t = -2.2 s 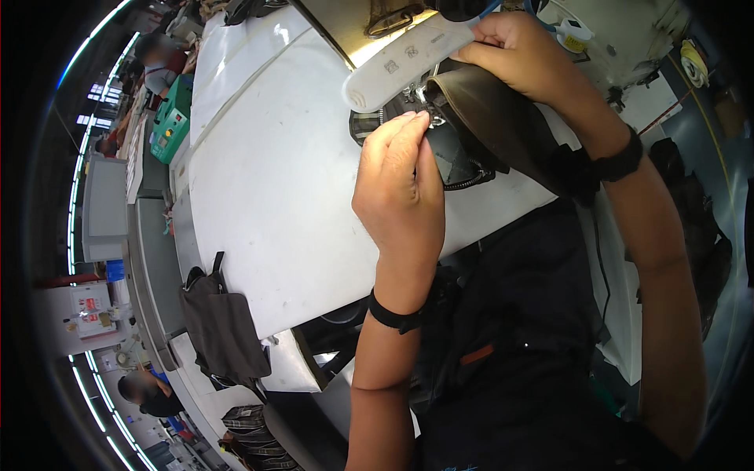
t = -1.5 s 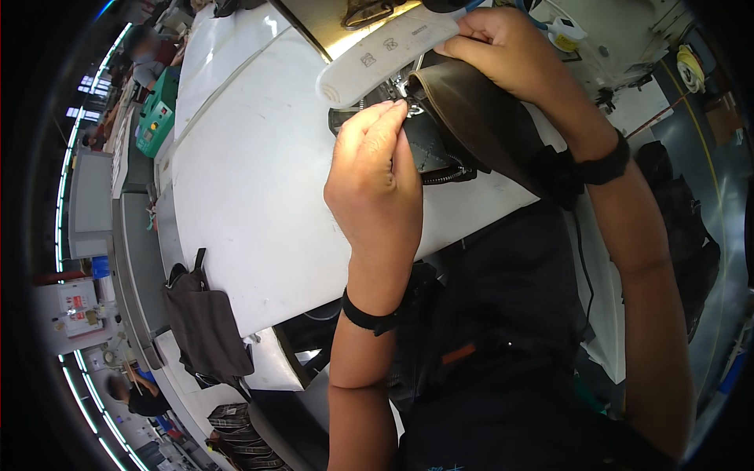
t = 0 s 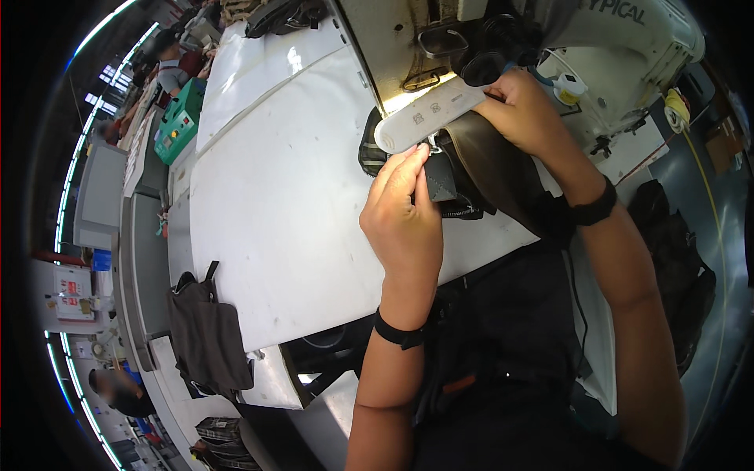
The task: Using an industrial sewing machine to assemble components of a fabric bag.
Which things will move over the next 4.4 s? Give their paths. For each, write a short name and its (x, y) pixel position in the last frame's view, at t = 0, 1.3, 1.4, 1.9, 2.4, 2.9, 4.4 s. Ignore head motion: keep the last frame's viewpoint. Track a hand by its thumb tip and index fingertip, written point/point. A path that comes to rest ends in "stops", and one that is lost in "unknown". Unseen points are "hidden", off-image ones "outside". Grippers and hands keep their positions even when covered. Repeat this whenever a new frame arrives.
dark brown zippered bag with plaid lining: (477, 167) (478, 169) (479, 169) (449, 209) (448, 220) (444, 219) (451, 208)
left hand: (418, 168)/(421, 149) (428, 167)/(423, 147) (429, 167)/(422, 146) (407, 170)/(389, 159) (393, 156)/(396, 152) (385, 145)/(383, 137) (395, 134)/(396, 132)
right hand: (460, 97)/(473, 103) (463, 97)/(476, 102) (463, 97)/(477, 102) (478, 176)/(477, 167) (450, 131)/(469, 154) (455, 154)/(478, 174) (466, 132)/(480, 145)

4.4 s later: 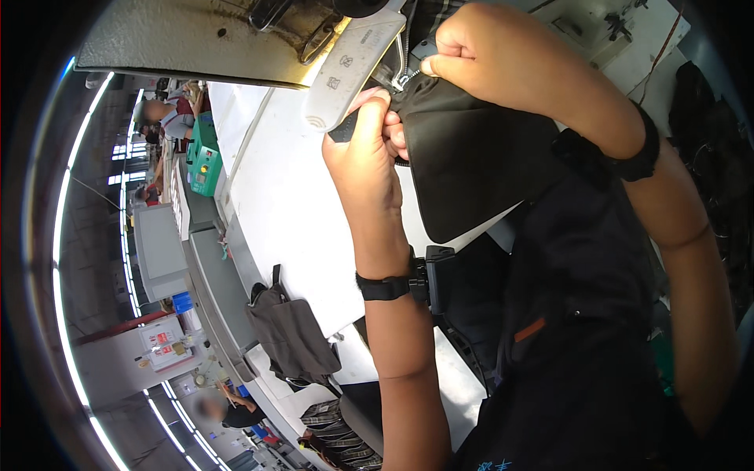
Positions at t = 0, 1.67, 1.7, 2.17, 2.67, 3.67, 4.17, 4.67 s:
dark brown zippered bag with plaid lining: (465, 147) (468, 127) (468, 126) (465, 134) (418, 169) (423, 172) (426, 169) (419, 172)
blue thread snips: (596, 84) (596, 84) (596, 84) (596, 84) (596, 84) (591, 65) (626, 85) (431, 167)
left hand: (375, 93)/(378, 89) (381, 97)/(378, 84) (380, 96)/(377, 83) (371, 123)/(368, 110) (347, 217)/(339, 205) (385, 221)/(361, 212) (383, 216)/(365, 209) (378, 215)/(370, 215)

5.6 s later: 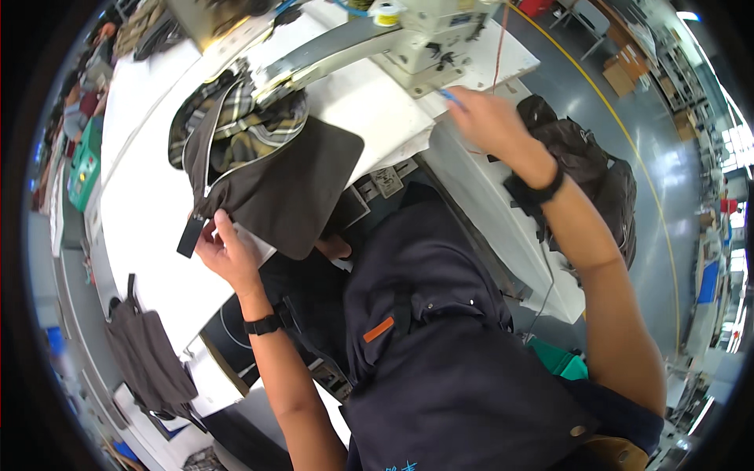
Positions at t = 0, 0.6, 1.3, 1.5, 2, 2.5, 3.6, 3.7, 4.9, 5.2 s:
dark brown zippered bag with plaid lining: (265, 162) (260, 162) (240, 382) (283, 343) (294, 340) (296, 335) (302, 316) (301, 316) (321, 303) (323, 304)
blue thread snips: (452, 99) (422, 105) stops
left hand: (214, 213)/(215, 221) (196, 199)/(197, 195) (90, 365)/(108, 329) (203, 242)/(223, 241) (213, 268)/(229, 288) (219, 289)/(233, 283) (216, 285)/(234, 282) (212, 285)/(230, 281) (231, 273)/(252, 292) (233, 280)/(253, 302)
right hand: (448, 108)/(446, 94) (429, 113)/(429, 97) (343, 376)/(321, 354) (347, 360)/(345, 351) (352, 353)/(352, 341) (330, 359)/(334, 344) (390, 307)/(394, 288) (390, 306)/(395, 290) (427, 330)/(426, 310) (432, 333)/(423, 316)

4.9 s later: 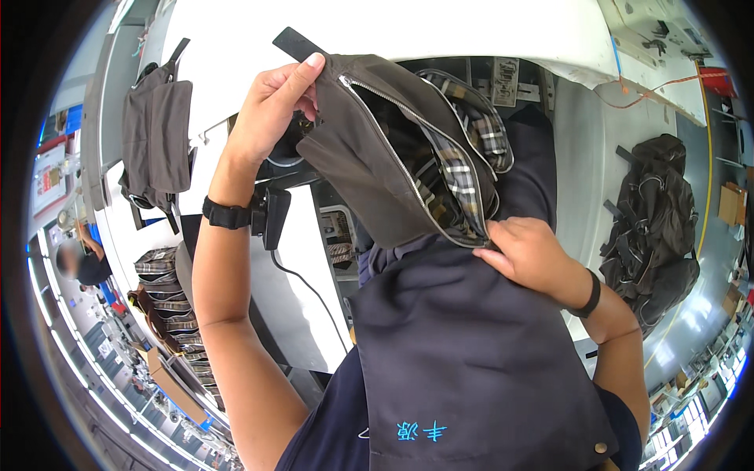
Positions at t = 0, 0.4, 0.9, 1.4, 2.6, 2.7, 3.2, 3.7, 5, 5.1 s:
dark brown zippered bag with plaid lining: (401, 151) (402, 152) (402, 147) (381, 180) (378, 141) (378, 140) (383, 148) (392, 148) (401, 144) (403, 146)
left hand: (316, 59)/(325, 94) (315, 66)/(320, 105) (342, 63)/(323, 110) (337, 78)/(327, 118) (275, 78)/(282, 109) (276, 77)/(283, 108) (286, 82)/(297, 84) (298, 65)/(306, 86) (310, 75)/(319, 52) (312, 71)/(321, 54)
right hand: (479, 252)/(492, 233) (479, 258)/(485, 237) (466, 206)/(488, 202) (377, 111)/(382, 102) (470, 212)/(484, 188) (471, 208)/(488, 179) (485, 244)/(504, 232) (501, 245)/(509, 237) (510, 236)/(507, 218) (509, 237)/(507, 219)

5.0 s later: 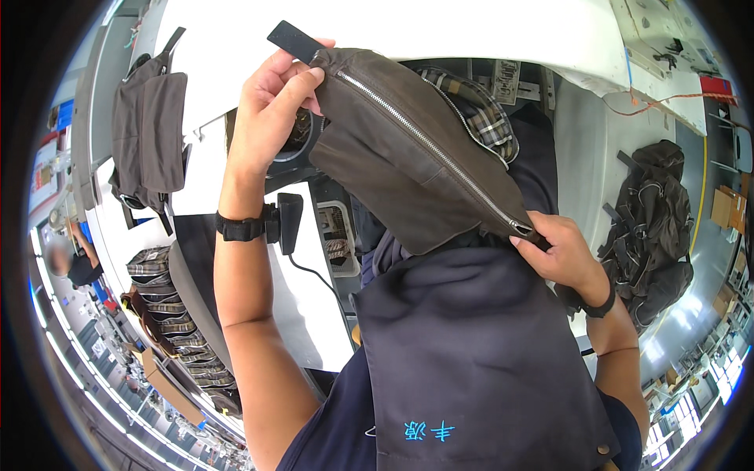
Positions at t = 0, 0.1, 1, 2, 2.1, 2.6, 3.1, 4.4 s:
dark brown zippered bag with plaid lining: (415, 147) (417, 149) (429, 158) (413, 152) (412, 150) (282, 67) (303, 17) (356, 49)
left hand: (319, 69)/(329, 44) (322, 65)/(331, 47) (302, 49)/(310, 55) (306, 46)/(339, 61) (320, 51)/(337, 69) (89, 227)/(99, 189) (275, 142)/(303, 90) (385, 154)/(418, 159)
right hand: (517, 241)/(516, 223) (517, 242)/(515, 225) (512, 247)/(505, 214) (495, 230)/(516, 223) (494, 236)/(517, 224) (587, 31)/outside (400, 132)/(404, 165) (417, 133)/(453, 158)

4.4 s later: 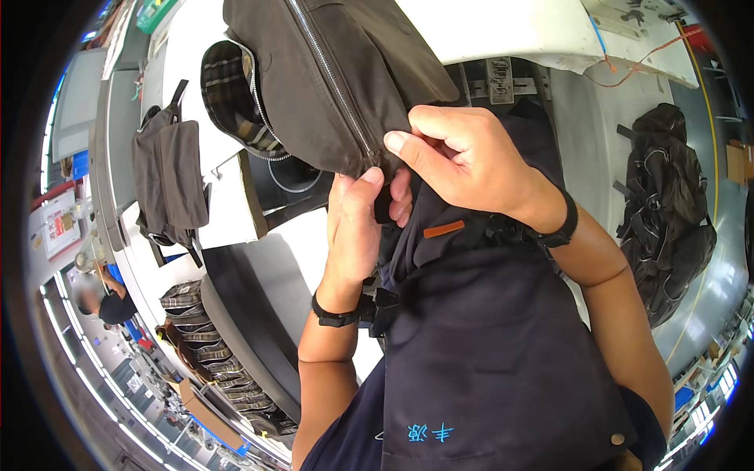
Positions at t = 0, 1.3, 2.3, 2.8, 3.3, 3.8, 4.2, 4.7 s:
dark brown zippered bag with plaid lining: (330, 82) (329, 80) (317, 78) (318, 78) (319, 81) (318, 82) (311, 70) (312, 72)
left hand: (372, 166)/(404, 166) (396, 141)/(420, 169) (376, 145)/(409, 135) (377, 144)/(409, 145) (354, 136)/(408, 143) (360, 154)/(407, 143) (373, 154)/(412, 151) (376, 154)/(411, 149)
right hand: (395, 144)/(433, 160) (390, 117)/(426, 128) (395, 114)/(416, 154) (394, 113)/(413, 153) (388, 124)/(393, 149) (389, 123)/(416, 159) (391, 122)/(412, 155) (392, 120)/(418, 159)

